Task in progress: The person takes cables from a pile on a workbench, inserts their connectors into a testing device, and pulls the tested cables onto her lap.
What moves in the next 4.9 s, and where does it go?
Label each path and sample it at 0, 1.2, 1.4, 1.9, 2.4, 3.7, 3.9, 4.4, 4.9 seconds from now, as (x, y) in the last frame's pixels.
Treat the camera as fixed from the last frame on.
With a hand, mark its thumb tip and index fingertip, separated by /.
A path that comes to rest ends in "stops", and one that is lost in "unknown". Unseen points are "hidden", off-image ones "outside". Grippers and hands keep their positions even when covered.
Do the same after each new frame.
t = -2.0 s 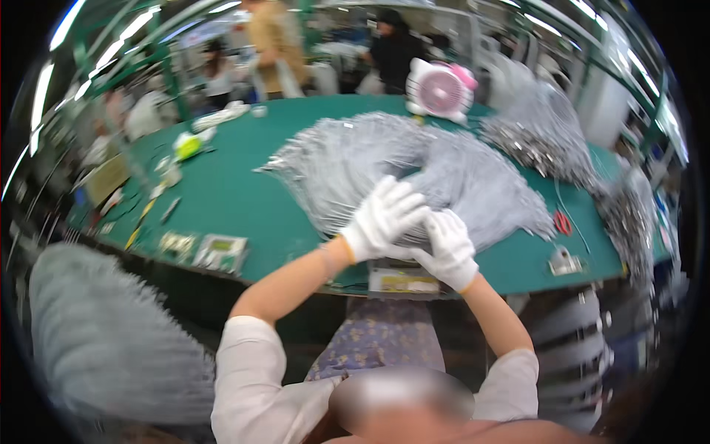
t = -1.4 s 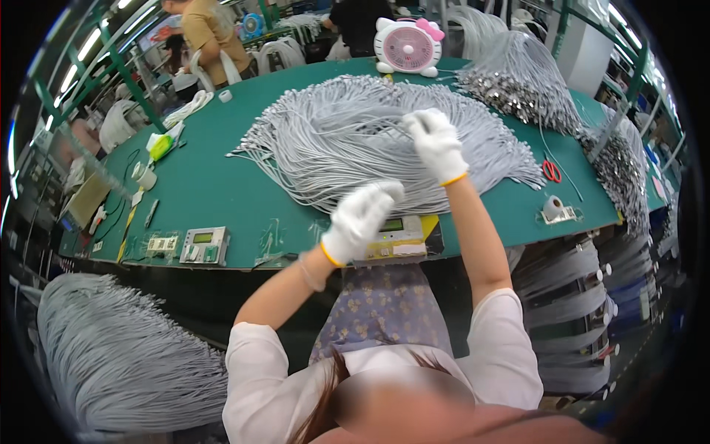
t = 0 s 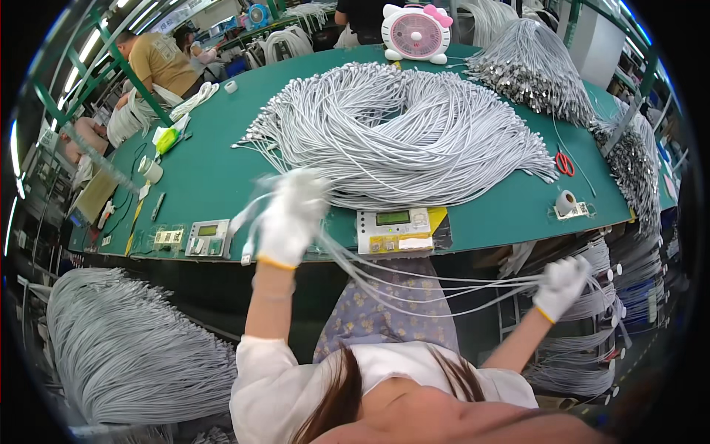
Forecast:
bunch of grey USB cables: (416, 289) (368, 334) (372, 348) (391, 334) (392, 334) (399, 332) (399, 332) (398, 332) (392, 335)
left hand: (292, 178)/(305, 172) (215, 293)/(219, 286) (247, 291)/(256, 283) (381, 265)/(394, 275) (386, 271)/(394, 280) (388, 268)/(399, 288) (391, 265)/(401, 285) (391, 265)/(400, 291) (387, 267)/(392, 285)
right hand: (586, 261)/(578, 260) (552, 300)/(551, 295) (579, 285)/(578, 275) (408, 263)/(400, 278) (409, 262)/(408, 277) (434, 262)/(436, 285) (430, 258)/(428, 279) (426, 262)/(427, 283) (404, 260)/(397, 273)

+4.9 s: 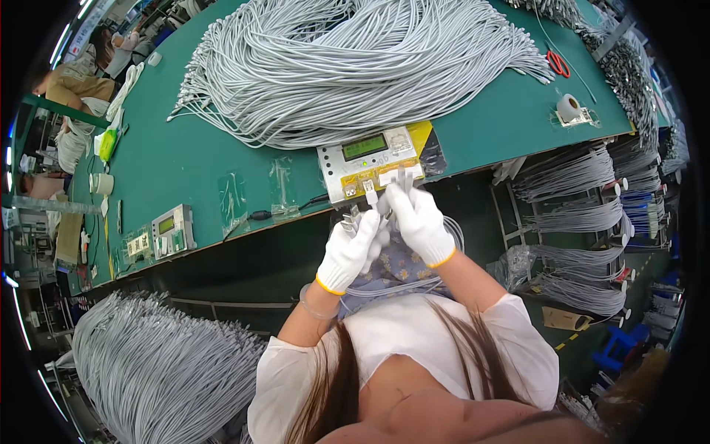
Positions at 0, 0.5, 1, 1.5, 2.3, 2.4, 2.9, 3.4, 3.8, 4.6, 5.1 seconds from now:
left hand: (371, 209)/(381, 229) (365, 214)/(384, 235) (373, 206)/(388, 211) (373, 203)/(391, 227) (361, 208)/(376, 225) (359, 206)/(375, 222) (357, 208)/(378, 224) (376, 204)/(394, 229) (375, 198)/(391, 219) (349, 204)/(362, 222) (346, 203)/(368, 217)
right hand: (390, 195)/(384, 211) (386, 192)/(381, 210) (429, 185)/(409, 199) (408, 197)/(404, 209) (389, 196)/(381, 214) (387, 194)/(379, 209) (411, 187)/(402, 202) (426, 183)/(412, 205) (413, 191)/(407, 212) (395, 161)/(404, 194) (406, 189)/(400, 209)

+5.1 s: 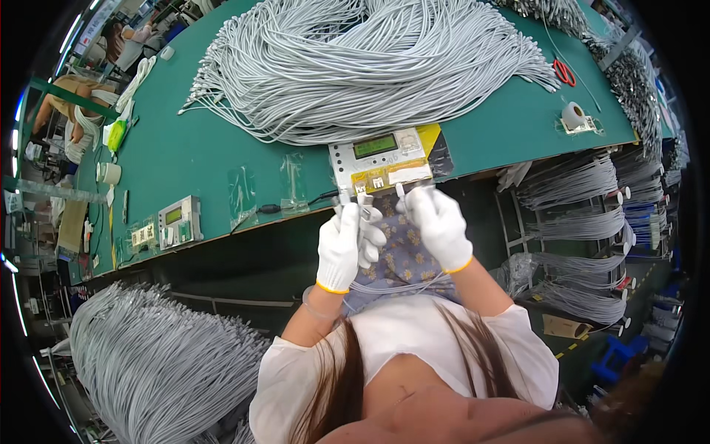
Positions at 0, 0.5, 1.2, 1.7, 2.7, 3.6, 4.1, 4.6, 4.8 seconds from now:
left hand: (355, 200)/(376, 215) (364, 207)/(386, 231) (385, 197)/(400, 227) (385, 196)/(396, 223) (359, 192)/(388, 214) (324, 201)/(336, 195) (352, 200)/(354, 189) (279, 239)/(281, 237) (325, 210)/(344, 212)
right hand: (414, 189)/(407, 209) (395, 193)/(391, 218) (444, 181)/(423, 200) (424, 194)/(419, 219) (409, 193)/(400, 205) (398, 198)/(397, 217) (399, 199)/(396, 207) (487, 195)/(483, 197) (402, 80)/(404, 51)

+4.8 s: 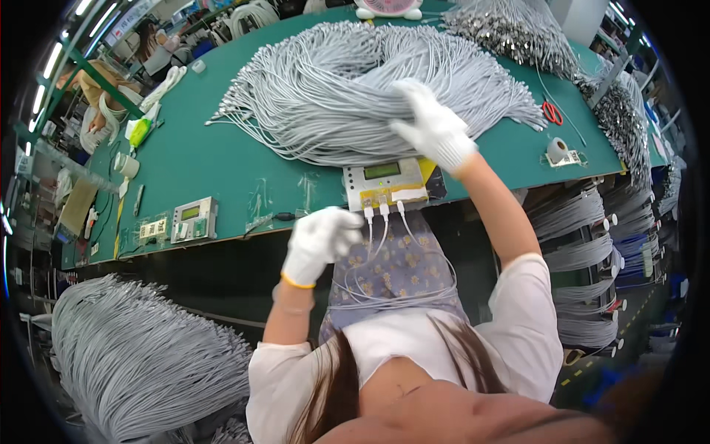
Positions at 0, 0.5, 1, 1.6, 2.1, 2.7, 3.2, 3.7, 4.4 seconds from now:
bunch of grey USB cables: hidden (385, 220) (412, 217) (404, 279) (445, 229) (401, 274) (404, 278) (413, 269) (418, 303)
left hand: (336, 219)/(351, 225) (347, 153)/(383, 154) (278, 175)/(296, 173) (363, 143)/(377, 132) (264, 184)/(277, 169) (227, 204)/(238, 200) (303, 161)/(316, 151) (199, 243)/(204, 244) (322, 257)/(331, 248)
right hand: (408, 116)/(412, 93) (413, 229)/(405, 222) (536, 198)/(528, 211) (463, 196)/(434, 190) (587, 226)/(586, 229) (562, 270)/(563, 265) (456, 201)/(436, 197) (586, 236)/(585, 243) (543, 216)/(538, 206)

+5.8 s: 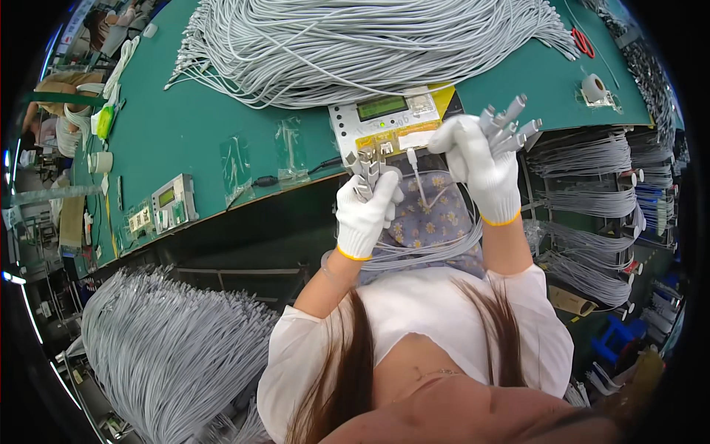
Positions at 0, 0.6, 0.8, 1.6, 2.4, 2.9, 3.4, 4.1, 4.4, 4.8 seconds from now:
right hand: (454, 123)/(436, 145) (459, 147)/(436, 169) (452, 148)/(440, 172) (436, 163)/(439, 195) (403, 156)/(394, 179) (417, 152)/(412, 169) (439, 151)/(428, 177) (408, 159)/(401, 176) (407, 151)/(398, 172) (440, 143)/(426, 158)

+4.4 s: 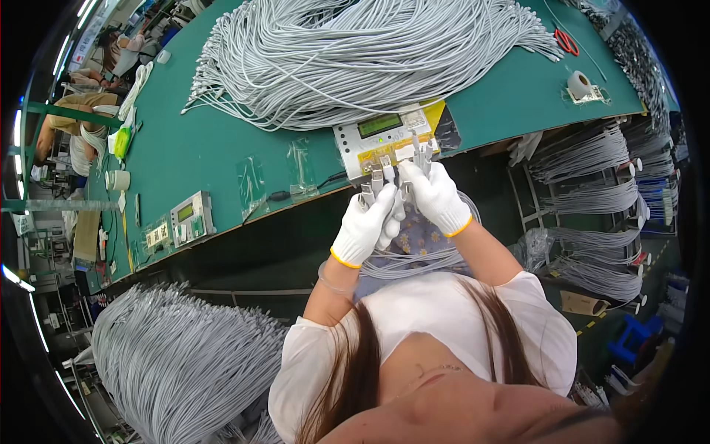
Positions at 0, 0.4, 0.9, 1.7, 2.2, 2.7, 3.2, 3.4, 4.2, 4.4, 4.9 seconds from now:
bunch of grey USB cables: (415, 262) (419, 264) (429, 263) (412, 264) (421, 264) (425, 263) (416, 264) (412, 264) (426, 261) (427, 259) (423, 265)
left hand: (389, 184)/(398, 199) (380, 182)/(397, 194) (387, 181)/(407, 197) (380, 182)/(396, 196) (385, 178)/(402, 187) (390, 176)/(405, 185) (382, 187)/(396, 199) (385, 190)/(400, 198) (388, 181)/(404, 192) (387, 181)/(405, 196) (393, 176)/(411, 194)
right hand: (405, 164)/(400, 184) (434, 154)/(423, 169) (432, 160)/(435, 188) (406, 164)/(402, 188) (437, 158)/(419, 170) (444, 163)/(430, 186) (408, 167)/(403, 189) (405, 172)/(400, 192) (449, 158)/(434, 160) (441, 167)/(433, 191) (433, 164)/(425, 185)

